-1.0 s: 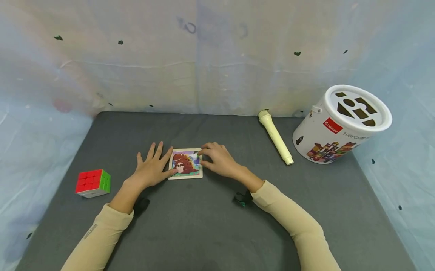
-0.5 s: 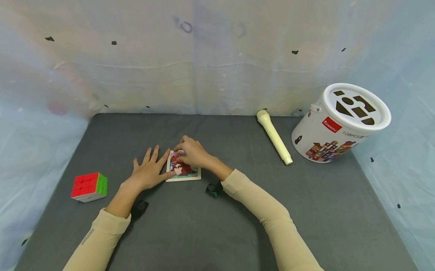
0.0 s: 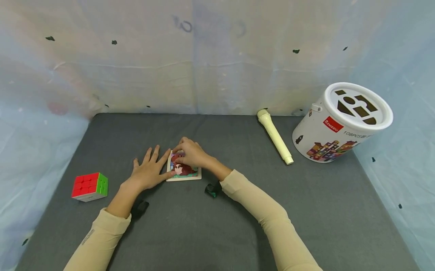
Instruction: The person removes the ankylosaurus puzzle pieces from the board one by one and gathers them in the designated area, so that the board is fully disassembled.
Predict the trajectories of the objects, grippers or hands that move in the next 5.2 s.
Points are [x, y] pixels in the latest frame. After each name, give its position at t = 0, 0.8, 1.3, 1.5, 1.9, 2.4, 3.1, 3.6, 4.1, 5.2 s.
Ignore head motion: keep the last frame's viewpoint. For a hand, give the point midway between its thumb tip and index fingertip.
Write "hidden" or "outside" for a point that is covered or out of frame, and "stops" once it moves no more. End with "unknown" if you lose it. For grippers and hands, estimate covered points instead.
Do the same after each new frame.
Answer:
pink and red corner puzzle piece: [175, 157] [175, 157] [175, 157] [175, 157] [175, 156] [175, 156] [175, 156] [174, 156] [175, 155] [190, 145]
right hand: [170, 157] [169, 158] [169, 158] [169, 157] [168, 156] [168, 156] [168, 155] [168, 155] [168, 154] [184, 143]

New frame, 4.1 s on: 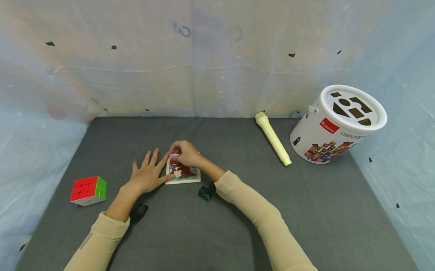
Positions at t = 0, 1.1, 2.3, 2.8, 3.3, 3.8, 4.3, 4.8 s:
pink and red corner puzzle piece: [174, 158] [189, 147] [207, 149] stops
right hand: [168, 157] [183, 146] [202, 147] stops

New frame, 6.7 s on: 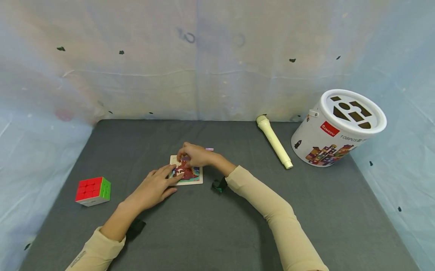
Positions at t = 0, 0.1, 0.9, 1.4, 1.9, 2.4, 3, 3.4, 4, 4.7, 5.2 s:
purple and red edge puzzle piece: [186, 160] [186, 159] [185, 159] [185, 159] [186, 159] [192, 151] [222, 148] stops
right hand: [177, 166] [177, 166] [177, 165] [177, 162] [179, 159] [186, 150] [215, 147] [216, 150] stops

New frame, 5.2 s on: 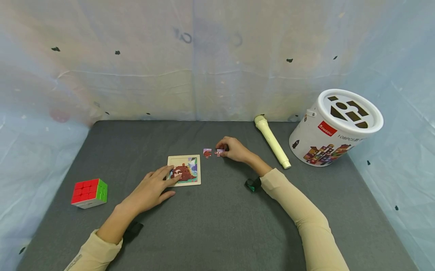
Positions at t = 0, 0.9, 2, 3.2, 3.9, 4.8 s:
white and green corner puzzle piece: [194, 162] [194, 162] [192, 162] [192, 162] [191, 159] [232, 151]
right hand: [215, 152] [214, 150] [185, 166] [185, 166] [185, 159] [226, 149]

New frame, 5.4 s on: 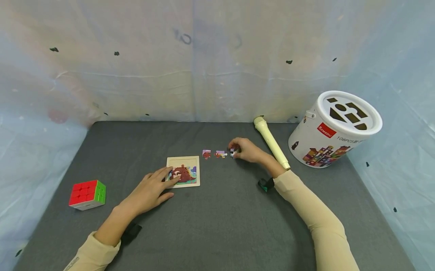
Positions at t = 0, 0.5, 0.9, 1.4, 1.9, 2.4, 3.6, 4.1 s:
right hand: [228, 153] [228, 155] [228, 155] [229, 155] [222, 149] [178, 162] [171, 173] [167, 173]

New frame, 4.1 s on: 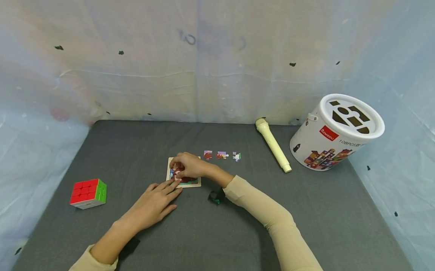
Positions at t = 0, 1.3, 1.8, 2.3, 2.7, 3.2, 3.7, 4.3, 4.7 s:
blue and red dinosaur-face puzzle piece: [175, 172] [208, 164] [208, 166] [208, 167] [207, 168] [207, 168] hidden hidden hidden
right hand: [169, 173] [203, 164] [203, 167] [203, 168] [203, 169] [203, 168] [183, 169] [181, 173] [180, 172]

